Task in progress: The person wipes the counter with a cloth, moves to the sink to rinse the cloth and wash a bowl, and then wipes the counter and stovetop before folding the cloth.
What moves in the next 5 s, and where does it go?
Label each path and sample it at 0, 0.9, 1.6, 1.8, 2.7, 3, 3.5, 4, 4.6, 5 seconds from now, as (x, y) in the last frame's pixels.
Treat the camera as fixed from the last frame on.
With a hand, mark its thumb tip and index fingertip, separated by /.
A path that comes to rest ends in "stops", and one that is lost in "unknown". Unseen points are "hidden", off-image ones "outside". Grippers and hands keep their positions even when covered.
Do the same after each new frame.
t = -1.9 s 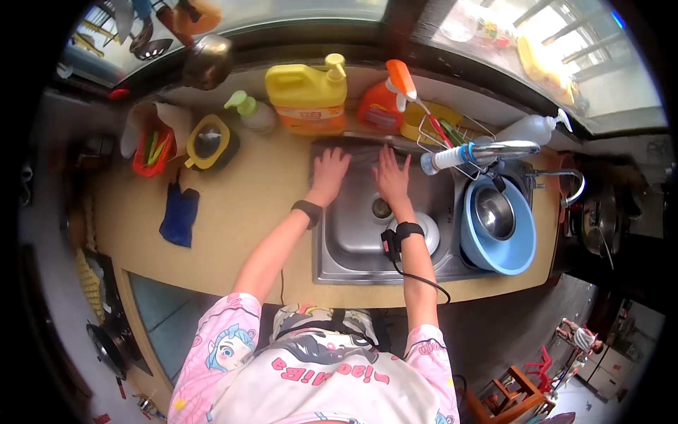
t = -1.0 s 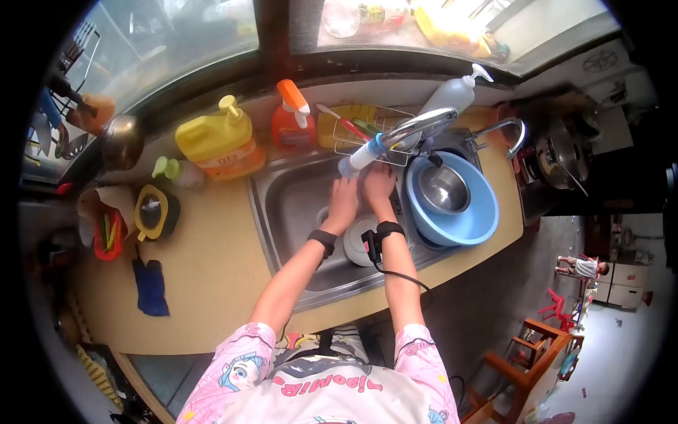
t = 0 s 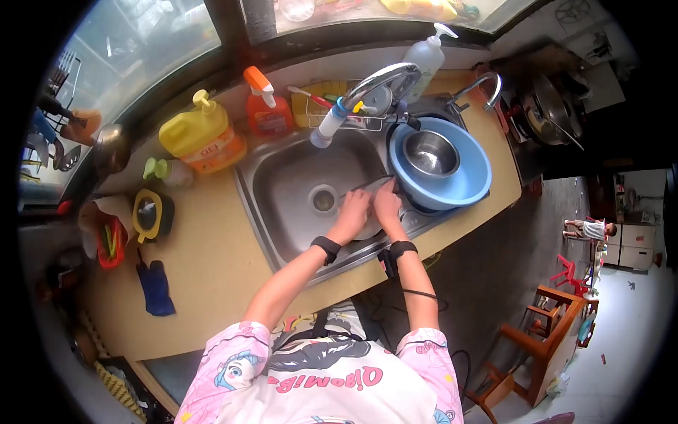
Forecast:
grey and yellow cloth: (373, 195) (386, 261) (380, 266) (380, 261) (407, 224) (398, 213) (379, 191) (361, 163) (286, 150) (253, 172)
left hand: (367, 207)/(373, 194) (381, 267)/(389, 256) (378, 262)/(377, 254) (374, 268)/(374, 256) (344, 213)/(344, 206) (350, 201)/(350, 196) (336, 205)/(338, 200) (310, 224)/(310, 219) (277, 224)/(277, 217) (268, 241)/(267, 235)
right hand: (379, 195)/(394, 180) (388, 270)/(396, 249) (381, 270)/(386, 250) (372, 274)/(377, 256) (400, 195)/(407, 197) (393, 192)/(400, 194) (379, 168)/(387, 168) (372, 141)/(374, 142) (285, 144)/(291, 147) (250, 177)/(253, 174)

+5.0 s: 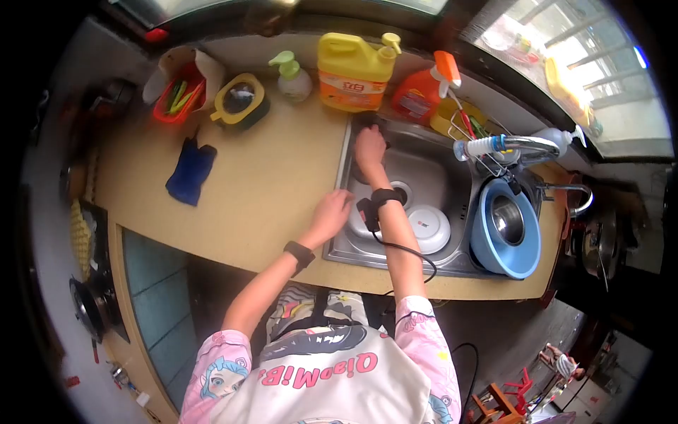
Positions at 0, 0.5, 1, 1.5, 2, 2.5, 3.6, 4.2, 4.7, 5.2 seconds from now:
grey and yellow cloth: (367, 134) (328, 173) (278, 201) (274, 205) (220, 190) (232, 206) (244, 156) (264, 193) (245, 218) (258, 215)
left hand: (348, 201)/(350, 195) (308, 208)/(308, 200) (254, 205)/(246, 202) (248, 204)/(244, 204) (172, 209)/(167, 210) (189, 213)/(181, 212) (178, 178)/(174, 181) (225, 242)/(237, 223) (203, 236)/(217, 233) (225, 216)/(242, 197)
right hand: (362, 136)/(365, 135) (330, 181)/(333, 177) (285, 181)/(292, 167) (277, 185)/(285, 183) (256, 154)/(262, 152) (255, 173)/(262, 168) (352, 134)/(347, 126) (284, 172)/(278, 152) (237, 233)/(231, 227) (270, 193)/(273, 187)

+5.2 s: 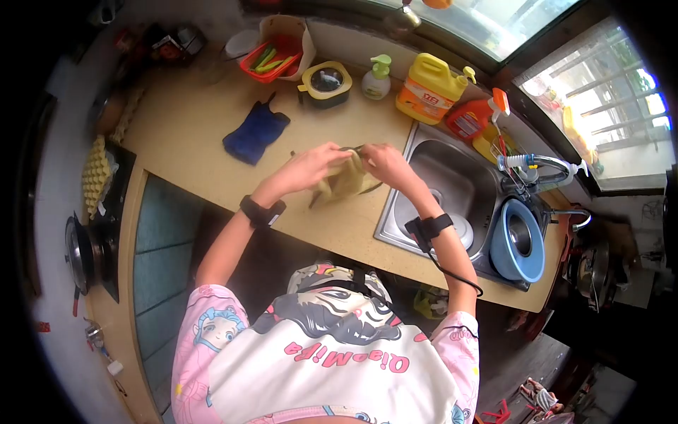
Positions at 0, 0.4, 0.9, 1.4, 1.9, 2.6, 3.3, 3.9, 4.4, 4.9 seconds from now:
grey and yellow cloth: (345, 176) (366, 171) (376, 182) (368, 160) (364, 158) (356, 147) stops
dark blue cloth: (255, 132) (255, 132) (255, 132) (255, 132) (255, 132) (248, 123) (238, 166) (207, 138) (150, 148) (129, 173)
left hand: (327, 164)/(350, 151) (329, 177)/(332, 161) (313, 157)/(297, 150) (318, 118)/(315, 100) (335, 180)/(333, 165) (253, 145)/(246, 130) (249, 196)/(243, 177) (217, 160)/(210, 139) (164, 165)/(155, 153) (143, 184)/(135, 179)
right hand: (366, 157)/(369, 154) (401, 139)/(406, 133) (456, 169)/(479, 179) (424, 140)/(430, 132) (360, 183)/(375, 161) (280, 124)/(279, 114) (262, 181)/(254, 165) (225, 139)/(222, 129) (165, 147)/(160, 141) (145, 176)/(138, 166)

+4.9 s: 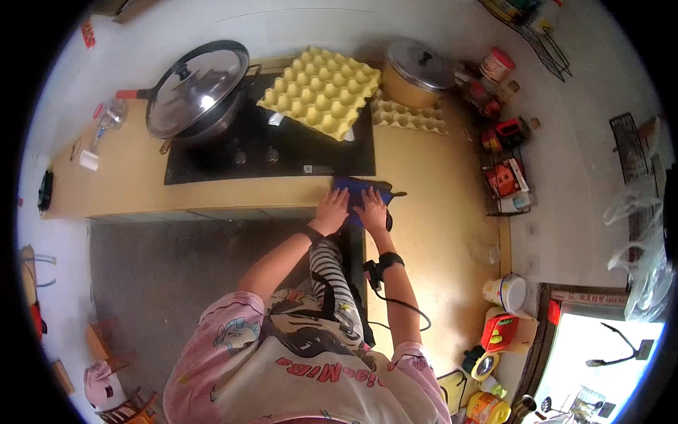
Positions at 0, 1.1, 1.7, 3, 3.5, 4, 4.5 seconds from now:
dark blue cloth: (360, 200) (296, 188) (261, 194) (130, 187) (102, 198) (83, 203) (73, 201)
left hand: (346, 212)/(347, 191) (287, 200)/(287, 189) (251, 212)/(251, 194) (138, 202)/(133, 191) (106, 216)/(102, 206) (88, 214)/(84, 209) (75, 210)/(73, 206)
right hand: (356, 206)/(364, 187) (305, 201)/(307, 186) (272, 197)/(270, 187) (139, 180)/(136, 177) (110, 202)/(104, 194) (91, 210)/(85, 201) (81, 206)/(77, 197)

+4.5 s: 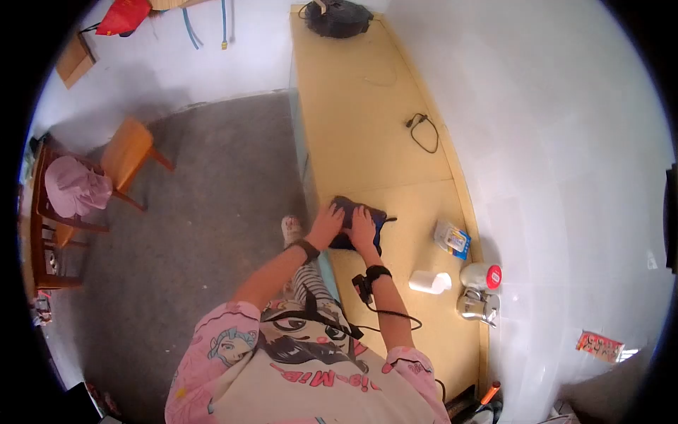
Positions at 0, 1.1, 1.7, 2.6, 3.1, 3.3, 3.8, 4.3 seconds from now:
dark blue cloth: (355, 224) (338, 121) (335, 104) (322, 76) (329, 65) (325, 66) (319, 113) (348, 219)
left hand: (337, 221)/(341, 208) (258, 18)/(265, 22) (339, 58)/(346, 51) (305, 79)/(317, 60) (314, 65)/(327, 52) (308, 68)/(321, 56) (306, 107)/(333, 102) (339, 211)/(361, 218)
right hand: (344, 228)/(357, 205) (329, 124)/(344, 106) (327, 101)/(345, 88) (313, 78)/(330, 66) (320, 64)/(337, 53) (315, 67)/(332, 57) (307, 111)/(328, 107) (337, 214)/(357, 228)

